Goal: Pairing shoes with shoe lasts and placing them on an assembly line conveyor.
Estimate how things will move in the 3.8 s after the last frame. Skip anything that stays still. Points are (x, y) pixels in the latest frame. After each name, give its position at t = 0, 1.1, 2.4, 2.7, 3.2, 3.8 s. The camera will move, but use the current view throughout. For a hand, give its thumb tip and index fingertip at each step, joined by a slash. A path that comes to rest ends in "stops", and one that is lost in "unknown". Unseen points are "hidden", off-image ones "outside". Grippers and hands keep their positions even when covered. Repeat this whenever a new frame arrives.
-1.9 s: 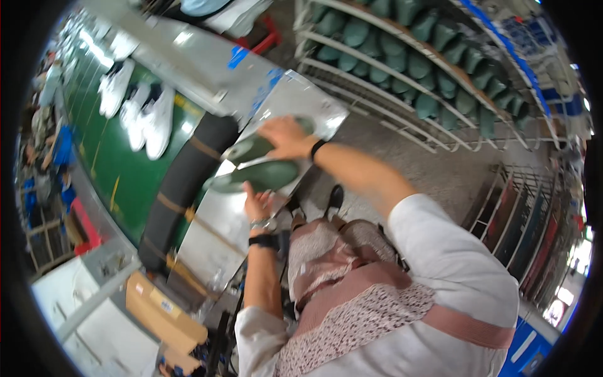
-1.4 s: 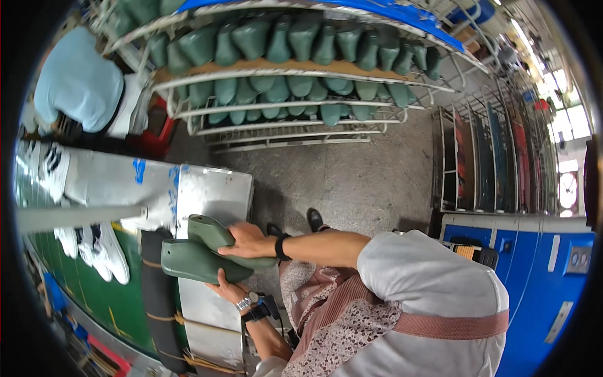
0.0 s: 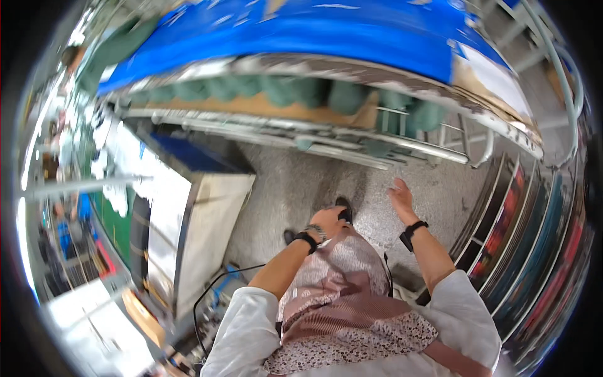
white sneaker: hidden hidden outside outside outside (195, 370)
green shoe last: hidden hidden outside outside outside (208, 366)
left hand: (339, 220)/(339, 209) (393, 242)/(384, 240) (334, 359)/(335, 357) outside outside outside
right hand: (390, 186)/(396, 178) (486, 111)/(490, 114) (289, 231)/(291, 230) (232, 308)/(232, 304) (253, 297)/(256, 295) (193, 355)/(206, 359)

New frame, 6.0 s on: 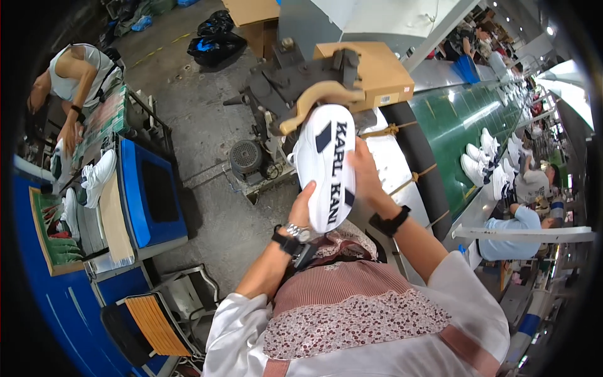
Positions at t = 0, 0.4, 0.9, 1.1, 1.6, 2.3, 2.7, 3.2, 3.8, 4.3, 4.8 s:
white sneaker: (325, 168) (287, 247) (343, 172) (367, 166) (394, 160) (389, 153) stops
white sneaker: (99, 177) (99, 177) (99, 177) (99, 177) (99, 177) (99, 177) (111, 173) (122, 186) (349, 157) (323, 137) (324, 142)
green shoe last: hidden (309, 144) (408, 187) (433, 183) hidden hidden (418, 199) stops
green shoe last: (82, 195) (82, 195) hidden hidden hidden hidden hidden hidden (303, 140) hidden hidden
left hand: (312, 177)/(328, 175) (270, 273)/(269, 246) (346, 203)/(328, 180) (370, 190)/(354, 163) (387, 174)/(367, 155) (139, 191)/(133, 201) (99, 175)/(99, 186) (107, 184)/(101, 190) (310, 174)/(302, 166) (303, 148)/(306, 140) (295, 145)/(324, 137)
right hand: (338, 151)/(345, 130) (331, 126)/(295, 133) (402, 187)/(404, 185) (419, 181)/(431, 171) (425, 139)/(421, 136) (420, 170)/(424, 168) (371, 248)/(379, 243) (336, 215)/(339, 214) (361, 144)/(347, 133) (301, 128)/(322, 85) (304, 144)/(322, 96)

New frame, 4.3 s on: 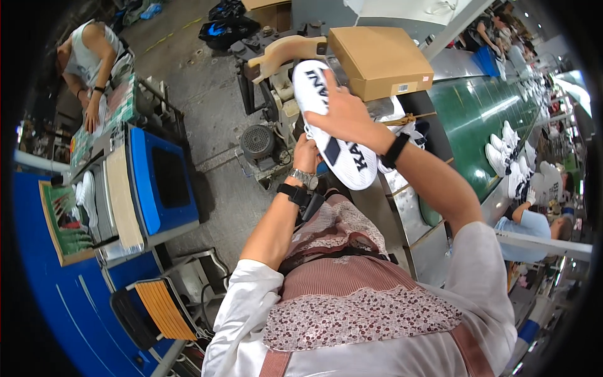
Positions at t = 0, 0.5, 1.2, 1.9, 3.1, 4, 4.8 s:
white sneaker: (407, 141) (407, 141) (407, 141) (407, 141) (421, 138) (405, 125) (478, 157)
white sneaker: (334, 127) (334, 133) (337, 137) (280, 229) (421, 166) (401, 154) (468, 170)
green shoe last: (429, 211) (429, 211) (429, 211) (429, 211) (429, 211) (435, 194) (426, 200)
green shoe last: hidden hidden hidden (405, 124) (482, 183) (439, 200) (420, 212)
left hand: (314, 136)/(317, 128) (305, 134)/(336, 127) (304, 142)/(333, 131) (275, 224)/(279, 211) (420, 178)/(412, 158) (400, 156)/(387, 141) (424, 147)/(419, 139)
right hand: (311, 118)/(334, 73) (314, 134)/(334, 84) (327, 145)/(359, 98) (381, 155)/(381, 113) (458, 186)/(459, 177) (418, 196)/(430, 198) (412, 196)/(422, 206)

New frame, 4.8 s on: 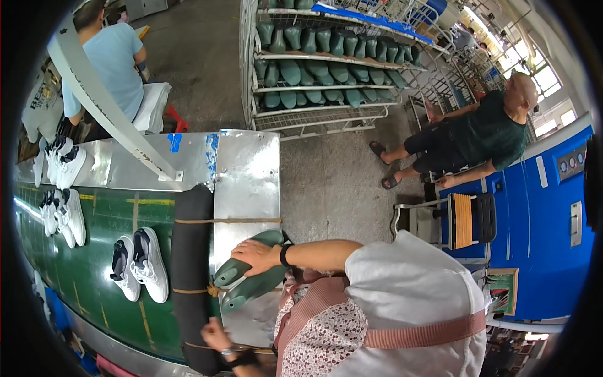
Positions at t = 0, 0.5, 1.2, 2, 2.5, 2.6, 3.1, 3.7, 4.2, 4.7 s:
green shoe last: (254, 286) (253, 287) (320, 82) outside outside outside outside outside outside outside
green shoe last: (247, 259) (250, 262) (337, 102) outside (321, 6) (316, 7) (323, 2) outside (322, 4) (324, 7)
left hand: (209, 317)/(211, 324) (243, 290)/(240, 285) (325, 112)/(300, 95) (338, 14)/(326, 7) (360, 3)/outside (361, 1)/outside outside outside outside outside
right hand: (246, 275)/(231, 256) (243, 270)/(243, 255) (340, 89)/(332, 88) outside (328, 5)/outside (324, 6)/outside (327, 1)/outside outside outside (327, 13)/(318, 2)

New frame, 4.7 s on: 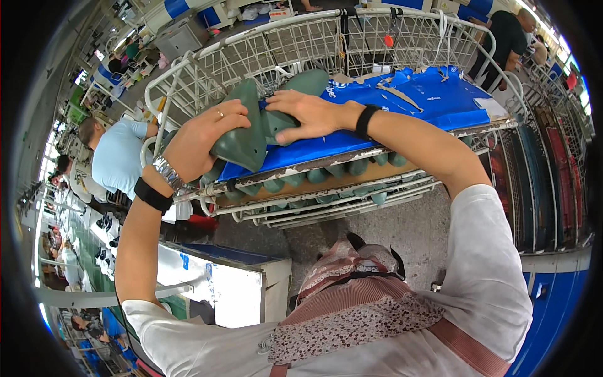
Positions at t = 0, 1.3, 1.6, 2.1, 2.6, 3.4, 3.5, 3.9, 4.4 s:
green shoe last: (292, 102) (313, 97) (296, 115) (295, 101) hidden hidden hidden hidden hidden
left hand: (219, 145)/(244, 121) (222, 141)/(255, 134) (224, 140)/(256, 127) (239, 132)/(256, 109) (283, 257)/(271, 246) outside outside outside outside
right hand: (281, 136)/(271, 108) (312, 112)/(348, 80) (299, 112)/(329, 115) (283, 133)/(297, 100) (265, 179)/(255, 152) outside outside outside outside

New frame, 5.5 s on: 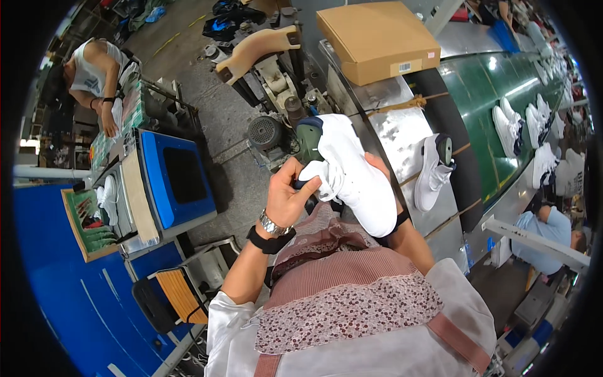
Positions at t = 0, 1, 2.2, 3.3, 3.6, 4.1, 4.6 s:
white sneaker: (351, 174) (317, 130) (295, 193) (427, 128) stops
green shoe last: (307, 141) hidden (294, 124) (447, 229) (458, 236) (465, 227) hidden
white sneaker with green last inside: (433, 172) (433, 172) (433, 172) (463, 183) (491, 199) (399, 159) (301, 129)
left hand: (317, 177)/(303, 180) (302, 139)/(335, 128) (270, 213)/(277, 202) (429, 178)/(430, 163) (455, 182)/(449, 175) (364, 143)/(356, 144) (296, 118)/(316, 109)
right hand: (370, 145)/(337, 144) (307, 135)/(309, 86) (321, 114)/(297, 121) (438, 230)/(452, 231) (455, 214)/(451, 211) (399, 153)/(403, 121) (300, 128)/(311, 76)

